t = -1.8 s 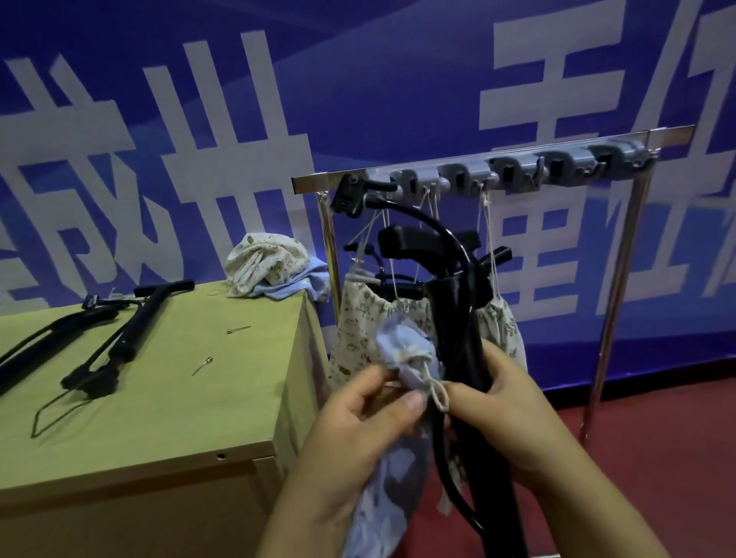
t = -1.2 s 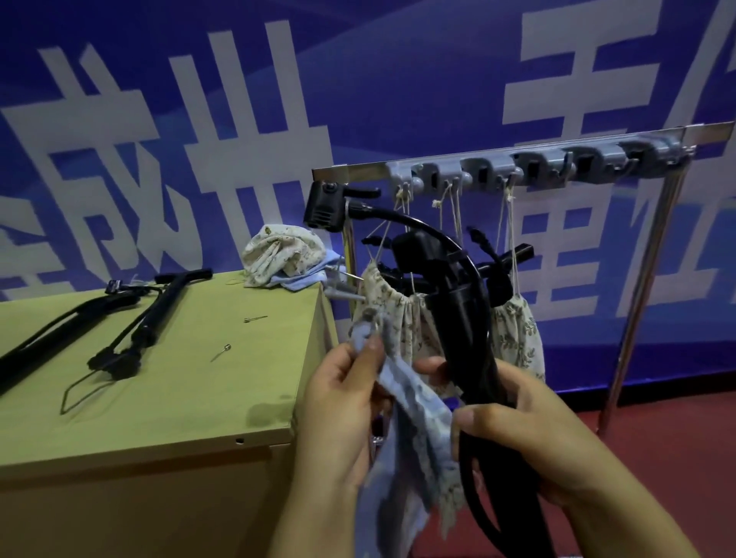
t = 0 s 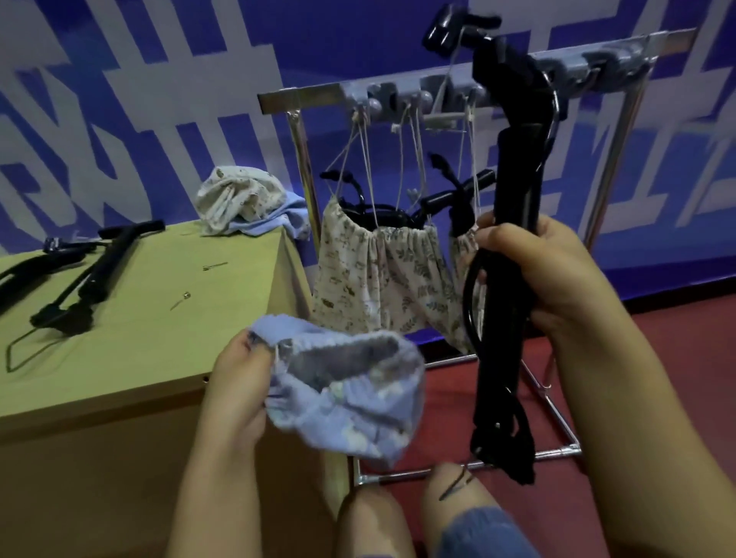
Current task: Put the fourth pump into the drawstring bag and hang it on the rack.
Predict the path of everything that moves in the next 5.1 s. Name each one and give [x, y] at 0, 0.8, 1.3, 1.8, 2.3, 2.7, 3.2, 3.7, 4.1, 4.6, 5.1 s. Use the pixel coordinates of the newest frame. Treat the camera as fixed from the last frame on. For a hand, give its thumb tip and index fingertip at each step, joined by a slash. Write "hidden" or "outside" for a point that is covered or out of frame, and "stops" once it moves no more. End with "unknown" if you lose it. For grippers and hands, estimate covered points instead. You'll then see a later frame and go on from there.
black hand pump: [509, 253] [472, 154] [498, 195] [500, 186] [413, 247] [418, 255] [421, 270] [373, 316] [361, 322] [362, 361] [380, 370]
blue floral drawstring bag: [345, 389] [395, 476] [397, 420] [406, 410] [403, 401] [390, 380] [400, 381] [391, 384] [387, 375] [414, 350] [416, 380]
left hand: [282, 336]/[299, 333] [386, 374]/[394, 364] [375, 280]/[378, 293] [380, 289]/[387, 285] [380, 281]/[367, 254] [340, 350]/[328, 332] [368, 293]/[382, 283] [313, 271]/[336, 274] [311, 288]/[333, 294] [318, 304]/[324, 279] [349, 349]/[334, 300]
right hand: [469, 233]/[476, 225] [443, 106]/[461, 105] [461, 178]/[476, 168] [445, 223]/[445, 187] [374, 288]/[382, 247] [369, 283]/[396, 245] [382, 300]/[413, 276] [434, 300]/[423, 291] [458, 287]/[463, 289] [429, 296]/[431, 285] [458, 275]/[447, 281]

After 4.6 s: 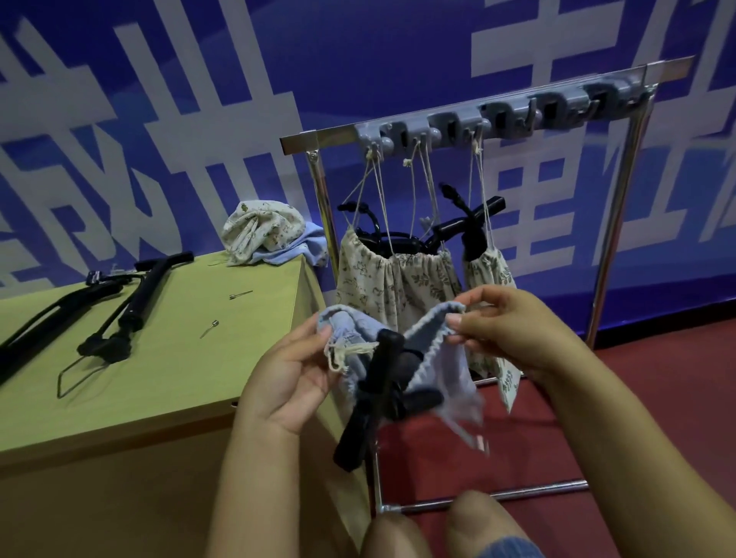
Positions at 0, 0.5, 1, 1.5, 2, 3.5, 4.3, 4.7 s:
black hand pump: [382, 385] [399, 394] [410, 407] [387, 387] [391, 407] [384, 357] [368, 329] [400, 346]
blue floral drawstring bag: [431, 374] [434, 404] [433, 436] [422, 437] [426, 449] [435, 446] [396, 437] [441, 457]
left hand: [339, 331]/[344, 307] [369, 374]/[354, 327] [353, 381]/[369, 380] [315, 394]/[331, 404] [363, 374]/[356, 380] [295, 373]/[295, 379] [212, 351]/[204, 351] [230, 322]/[223, 322]
right hand: [444, 322]/[445, 311] [472, 301]/[462, 307] [491, 331]/[481, 324] [507, 322]/[499, 315] [441, 346]/[429, 342] [484, 276]/[484, 265] [538, 267]/[544, 250] [556, 243]/[576, 227]

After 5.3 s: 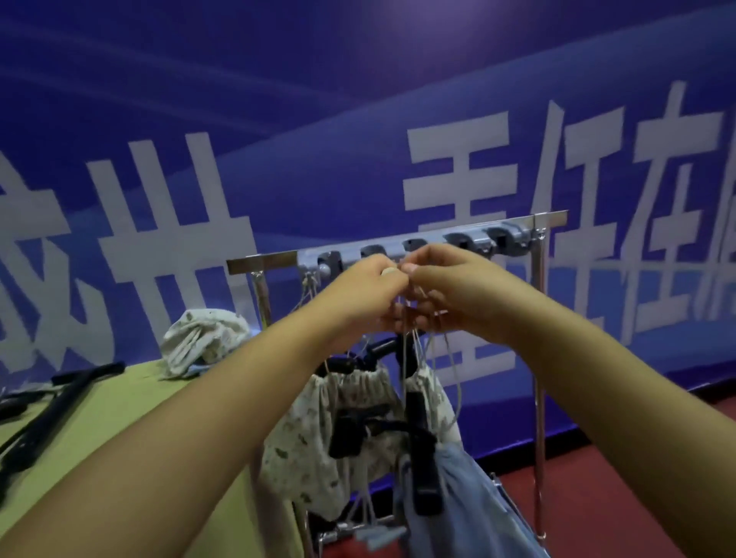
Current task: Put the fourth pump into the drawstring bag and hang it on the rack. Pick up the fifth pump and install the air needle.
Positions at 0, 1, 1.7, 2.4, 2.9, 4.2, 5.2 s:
black hand pump: [422, 454] [477, 338] [471, 326] hidden hidden hidden hidden
blue floral drawstring bag: [466, 512] [499, 388] [467, 368] hidden hidden hidden hidden
black hand pump: [44, 423] [44, 423] [44, 423] [44, 423] [23, 428] outside [22, 395]
small metal air needle: [115, 464] [115, 464] [115, 464] [115, 464] [115, 464] hidden outside
left hand: [408, 274]/[413, 280] [446, 258]/[455, 268] [429, 273]/[431, 273] [143, 491]/[146, 476] outside outside outside
right hand: [396, 268]/[389, 270] [456, 245]/[448, 243] [447, 249]/[442, 250] [191, 431]/[193, 404] [109, 426]/[102, 406] [134, 440]/[121, 452] outside

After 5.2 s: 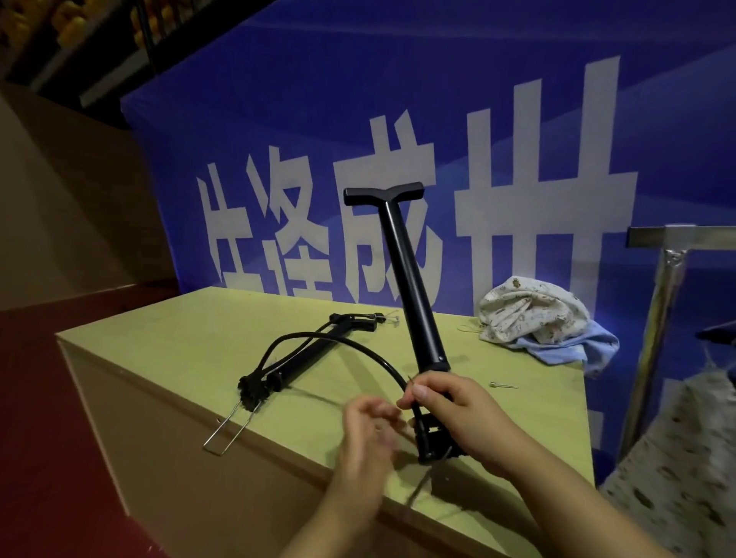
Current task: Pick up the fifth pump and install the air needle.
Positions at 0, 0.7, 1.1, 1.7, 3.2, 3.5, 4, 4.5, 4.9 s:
black hand pump: [419, 322] [331, 360] [292, 354] [584, 477] outside outside outside outside outside
small metal air needle: [409, 382] [477, 391] [487, 416] hidden [527, 428] stops
left hand: [404, 405]/[396, 408] [350, 322]/[351, 319] [323, 318]/[331, 305] outside/[666, 543] unknown
right hand: [410, 385]/[399, 403] [479, 397]/[467, 404] [490, 414]/[490, 414] [612, 437]/[568, 389] unknown

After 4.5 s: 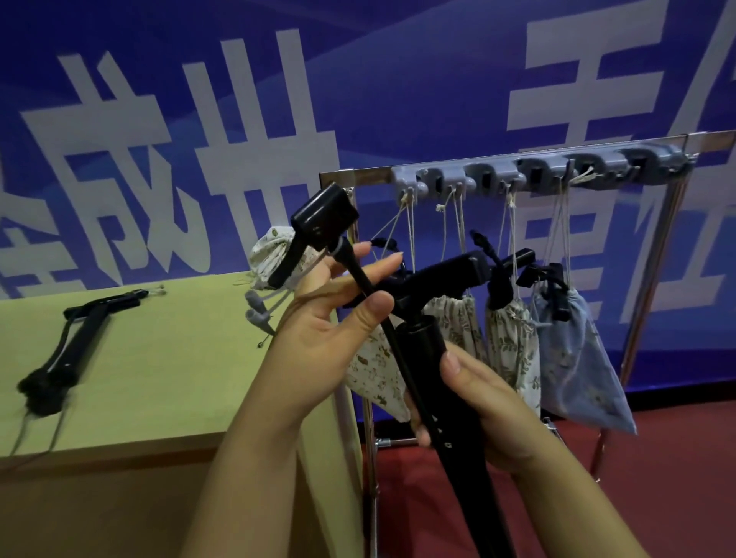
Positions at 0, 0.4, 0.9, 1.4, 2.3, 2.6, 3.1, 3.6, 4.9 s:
black hand pump: [446, 408] [440, 410] [435, 413] [450, 468] [471, 505] [465, 493] [436, 471] [397, 425] [459, 524]
small metal air needle: [261, 318] [261, 318] [261, 318] [261, 318] [261, 318] [261, 318] [261, 318] [263, 317] [405, 366]
left hand: [395, 288]/[407, 255] [388, 282]/[418, 263] [411, 273]/[418, 256] [470, 361]/[469, 338] [454, 351]/[453, 351] [467, 380]/[455, 344] [436, 381]/[450, 394] [259, 319]/[254, 308] [398, 391]/[409, 365]
right hand: [442, 356]/[396, 350] [438, 367]/[392, 358] [419, 396]/[386, 350] [424, 462]/[422, 427] [441, 509]/[431, 463] [514, 469]/[495, 331] [399, 349]/[389, 354] [386, 351]/[366, 348] [430, 373]/[429, 394]

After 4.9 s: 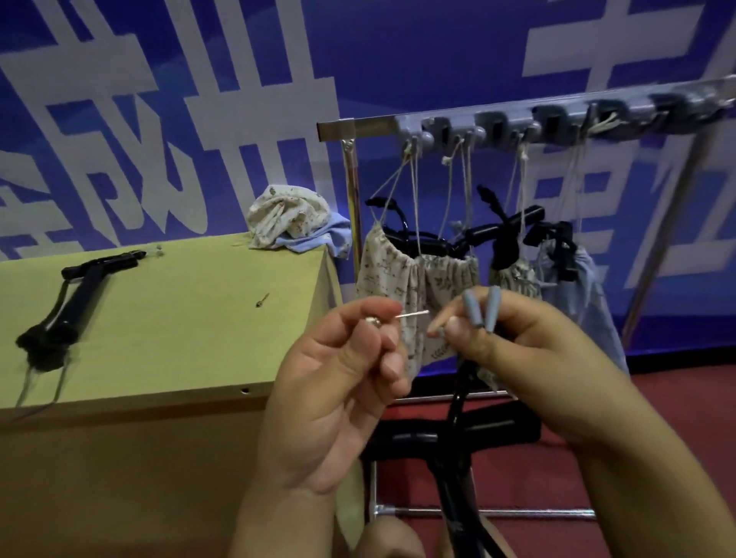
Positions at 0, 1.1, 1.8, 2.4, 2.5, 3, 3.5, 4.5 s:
black hand pump: [454, 472] [442, 491] [434, 478] [431, 479] [429, 477] [430, 487] [421, 487] [410, 492]
small metal air needle: [403, 315] [401, 335] [401, 323] [395, 324] [394, 321] [391, 327] [398, 324] [397, 340]
left hand: [393, 337]/[406, 312] [400, 304]/[428, 278] [394, 294]/[395, 289] [375, 283]/[370, 304] [375, 299]/[373, 311] [383, 301]/[370, 308] [395, 298]/[374, 309] [395, 317]/[397, 312]
right hand: [429, 323]/[428, 345] [422, 351]/[402, 363] [413, 334]/[394, 342] [414, 323]/[402, 335] [410, 322]/[399, 340] [404, 332]/[402, 361] [408, 342]/[395, 345] [402, 347]/[387, 356]

